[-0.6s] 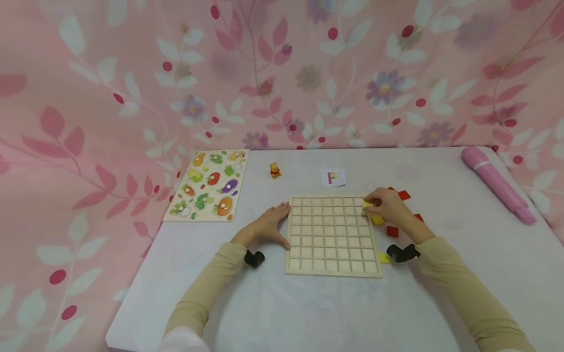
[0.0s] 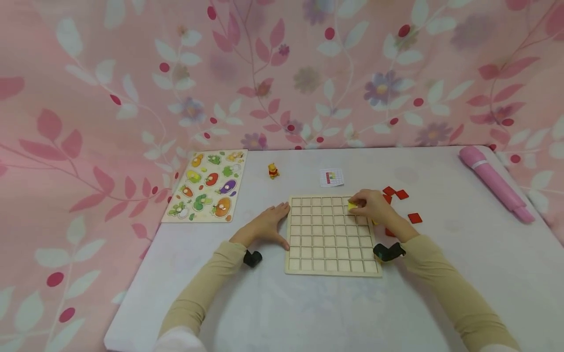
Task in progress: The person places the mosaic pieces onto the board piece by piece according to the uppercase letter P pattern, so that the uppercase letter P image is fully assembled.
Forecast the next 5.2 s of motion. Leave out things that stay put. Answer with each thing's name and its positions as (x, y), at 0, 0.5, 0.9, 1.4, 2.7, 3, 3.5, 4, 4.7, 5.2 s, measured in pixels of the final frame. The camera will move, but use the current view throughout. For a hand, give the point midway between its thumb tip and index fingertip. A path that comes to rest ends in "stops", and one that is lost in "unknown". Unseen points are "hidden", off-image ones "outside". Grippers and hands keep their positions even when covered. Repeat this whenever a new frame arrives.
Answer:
yellow mosaic tile: (352, 206) (343, 206) (339, 207) stops
orange mosaic tile: (373, 198) (373, 198) (373, 198) (373, 198) (373, 198) (372, 198) (372, 199) (373, 199) (359, 192) (341, 199)
right hand: (349, 208) (339, 207) (336, 209) (335, 209) (335, 207) (350, 197) (372, 195) (374, 199) (361, 195) (341, 201)

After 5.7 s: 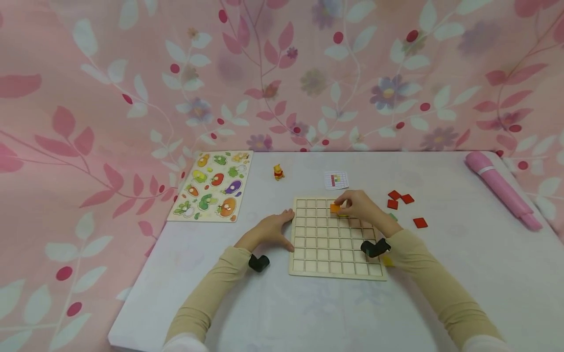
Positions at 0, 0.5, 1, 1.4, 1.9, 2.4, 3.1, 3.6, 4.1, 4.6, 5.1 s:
red mosaic tile: (392, 204) (392, 204) (392, 204) (392, 204) (392, 204) (392, 204) (392, 204) (392, 205) (392, 204) (367, 198) (331, 205)
right hand: (335, 209) (332, 212) (331, 213) (333, 211) (343, 214) (343, 209) (385, 201) (392, 208) (393, 207) (367, 200) (330, 207)

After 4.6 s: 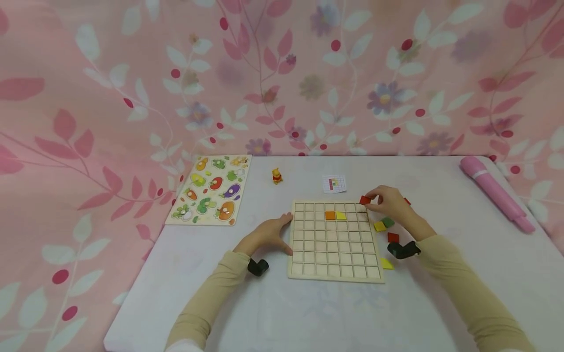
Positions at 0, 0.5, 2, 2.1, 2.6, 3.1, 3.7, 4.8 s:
red mosaic tile: (365, 200) (329, 208) (320, 215) stops
red mosaic tile: (391, 198) (391, 198) (391, 198) (391, 198) (391, 197) (391, 197) (379, 194) (337, 206)
right hand: (365, 202) (328, 210) (333, 205) (339, 201) (387, 193) (391, 199) (377, 196) (334, 209)

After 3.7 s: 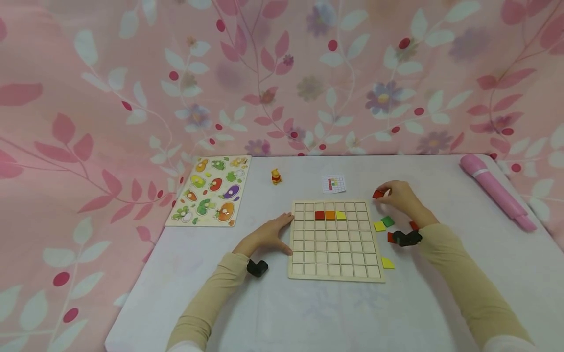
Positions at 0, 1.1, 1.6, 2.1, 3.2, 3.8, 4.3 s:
red mosaic tile: (378, 194) (335, 207) (323, 214) (320, 224) stops
right hand: (376, 196) (332, 209) (320, 216) (317, 225) (316, 226) (335, 210) (372, 195)

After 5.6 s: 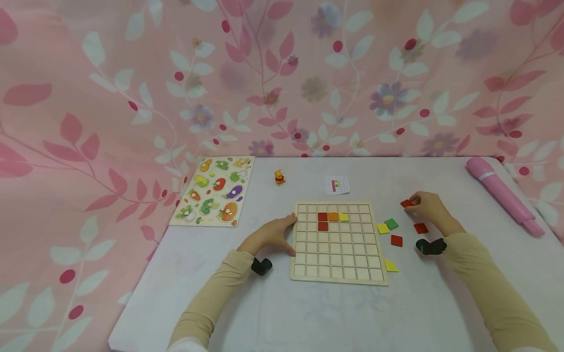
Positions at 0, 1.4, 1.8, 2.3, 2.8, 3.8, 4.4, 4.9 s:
red mosaic tile: (406, 203) (362, 202) (342, 216) (329, 232) (324, 236) stops
right hand: (408, 207) (360, 206) (340, 219) (326, 234) (322, 236) (321, 242) (343, 221) (396, 204)

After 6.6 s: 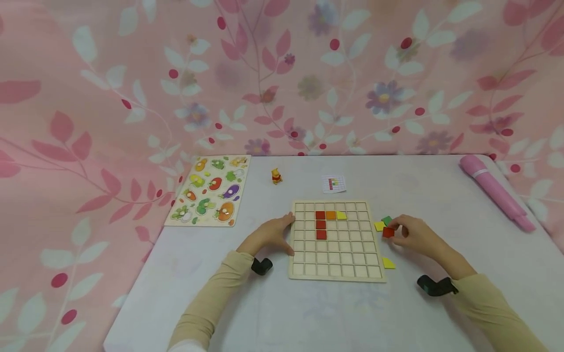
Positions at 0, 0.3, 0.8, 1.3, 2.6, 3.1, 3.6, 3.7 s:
red mosaic tile: (389, 232) (373, 226) (350, 227) (327, 241) (321, 245) stops
right hand: (389, 235) (374, 229) (349, 231) (324, 245) (319, 251) (320, 250) (362, 219) (375, 215)

